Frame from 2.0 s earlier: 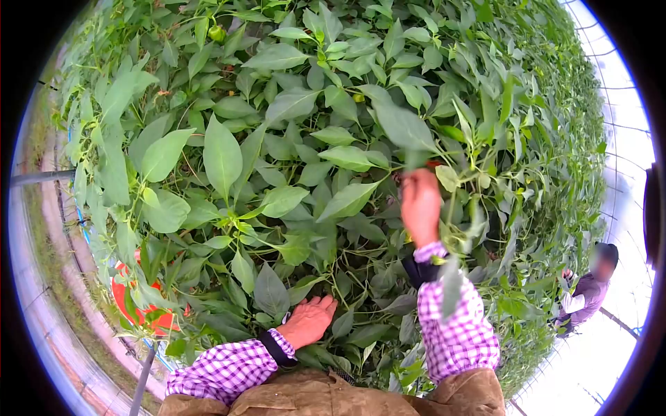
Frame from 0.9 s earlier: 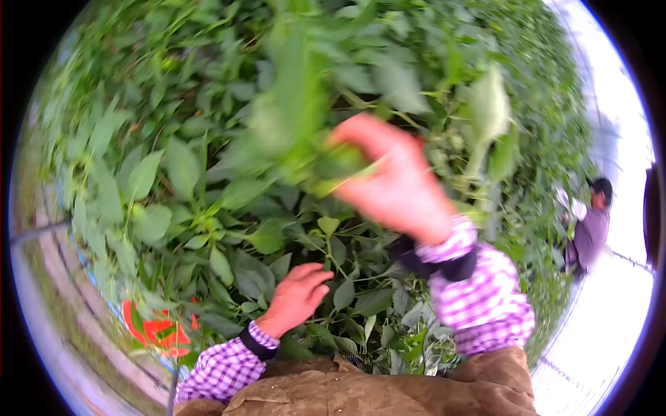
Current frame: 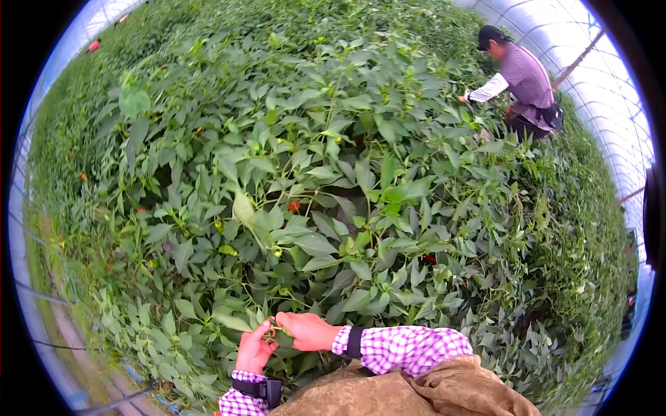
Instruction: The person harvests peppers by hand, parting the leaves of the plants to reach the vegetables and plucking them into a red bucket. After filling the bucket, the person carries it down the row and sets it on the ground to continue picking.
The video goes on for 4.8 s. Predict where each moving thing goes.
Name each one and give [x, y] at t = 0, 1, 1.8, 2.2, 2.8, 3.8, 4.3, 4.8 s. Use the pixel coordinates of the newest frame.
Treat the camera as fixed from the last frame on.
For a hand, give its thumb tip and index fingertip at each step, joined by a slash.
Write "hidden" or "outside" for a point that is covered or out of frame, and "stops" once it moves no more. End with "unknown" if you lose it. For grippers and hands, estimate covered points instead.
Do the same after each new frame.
red plastic bucket: outside outside outside outside outside [241, 407] outside [257, 413]
small green pepper: [270, 333] hidden [269, 354] outside hidden hidden hidden hidden
left hand: [264, 319]/[267, 318] [264, 321]/[263, 317] [272, 354]/[260, 329] outside outside outside outside outside
right hand: [294, 333]/[282, 321] [292, 321]/[292, 318] [294, 338]/[290, 327] [330, 344]/[324, 333] [290, 344]/[286, 337] outside [222, 379]/[223, 373] [197, 370]/[200, 368]

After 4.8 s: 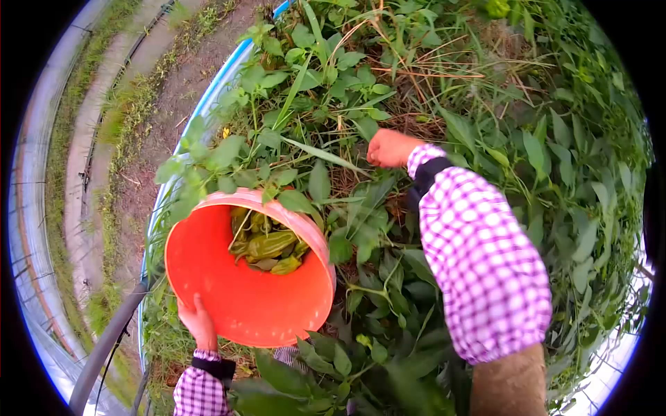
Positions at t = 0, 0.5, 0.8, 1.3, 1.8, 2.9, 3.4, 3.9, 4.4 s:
red plastic bucket: [251, 266] [252, 269] [251, 269] [255, 270] [253, 270] [251, 261] [258, 260] [258, 284] [258, 284]
long light green pepper: hidden [375, 181] [381, 148] hidden hidden hidden hidden hidden hidden
left hand: [195, 292]/[186, 284] [195, 294]/[188, 289] [196, 293]/[188, 287] [195, 293]/[187, 287] [193, 292]/[185, 288] [198, 290]/[194, 286] [211, 299]/[210, 293] [357, 335]/[345, 316] [383, 345]/[377, 338]
right hand: [374, 155]/[371, 157] [384, 180]/[395, 176] [400, 160]/[399, 158] [373, 146]/[374, 147] [360, 137]/[363, 135] [360, 305]/[356, 261] [408, 367]/[408, 348] [414, 365]/[402, 349] [407, 363]/[410, 347]

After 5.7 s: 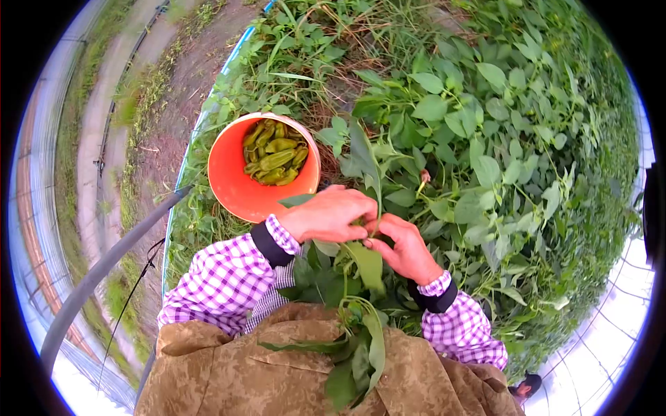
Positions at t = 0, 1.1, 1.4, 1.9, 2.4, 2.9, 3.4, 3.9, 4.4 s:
green pepper with red tip: hidden hidden hidden [315, 194] [303, 159] [216, 260] [196, 292] hidden hidden
left hand: [362, 231]/[363, 222] [357, 234]/[355, 226] [358, 213]/[357, 206] [378, 203]/[379, 195] [248, 66]/[270, 82] [129, 203]/[152, 206] [155, 262]/[168, 255] [292, 233]/[293, 224] [378, 236]/[383, 218]
right hand: [369, 241]/[372, 230] [368, 227]/[367, 226] [369, 215]/[365, 211] [380, 207]/[383, 209] [404, 222]/[400, 215] [378, 264]/[382, 246] [382, 275]/[391, 272] [406, 292]/[419, 292] [408, 297]/[422, 292]

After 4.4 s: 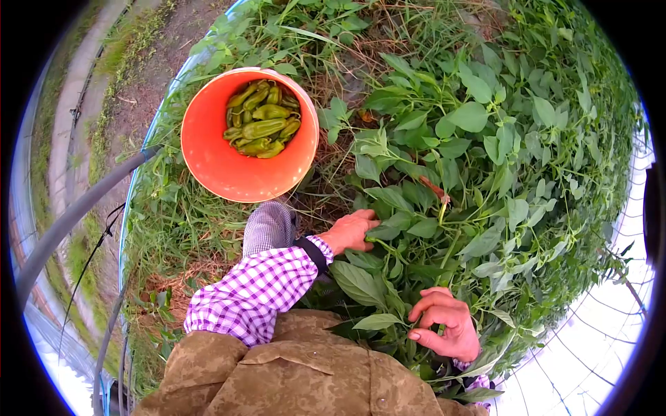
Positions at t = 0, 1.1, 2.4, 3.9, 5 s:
red plastic bucket: [250, 134] [250, 134] [250, 134] [226, 128] hidden
left hand: [369, 242]/[378, 222] [363, 281]/[365, 274] [250, 162]/[253, 150] [148, 212]/[157, 189] unknown
right hand: [410, 333]/[425, 329] [385, 277]/[387, 276] [410, 291]/[412, 285] [474, 299]/[475, 292] [478, 295]/[477, 289]

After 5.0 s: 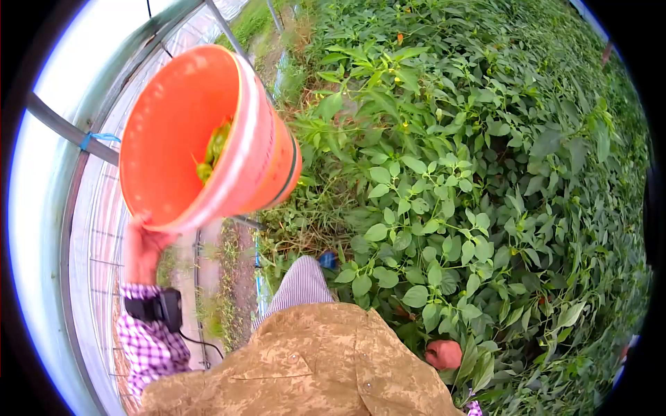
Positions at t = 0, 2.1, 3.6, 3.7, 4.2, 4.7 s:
red plastic bucket: [206, 140] [331, 105] stops
stubby green pepper: hidden hidden [275, 176] [274, 174] [271, 115] [272, 64]
left hand: [147, 210]/[157, 203] [315, 103]/[316, 108] [273, 169]/[279, 173] [272, 166]/[277, 171] [270, 170]/[270, 177] [263, 60]/[267, 62]
right hand: [427, 354]/[429, 351] [353, 282]/[363, 282] [278, 161]/[283, 166] [274, 162]/[277, 168] [279, 164]/[284, 166] [284, 172]/[291, 176]

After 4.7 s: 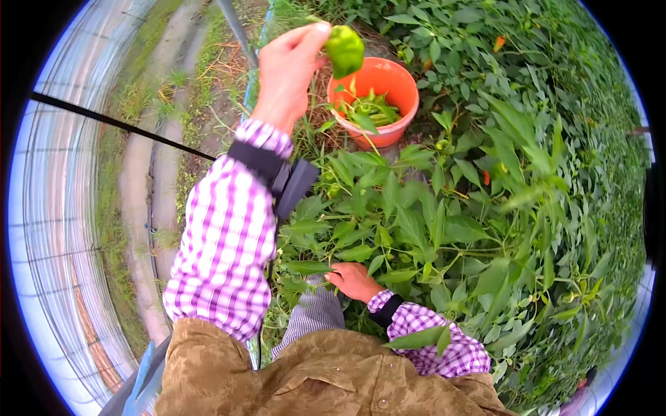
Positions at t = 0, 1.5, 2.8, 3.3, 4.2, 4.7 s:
left hand: [324, 33]/[325, 34] [451, 285]/[441, 282] [400, 237]/[401, 233] [377, 284]/[382, 292] [417, 317]/[414, 310] [427, 333]/[423, 332]
right hand: [326, 272]/[334, 272] [414, 305]/[414, 288] [395, 338]/[395, 330] [421, 364]/[422, 355] [424, 369]/[426, 362] [401, 360]/[411, 357]

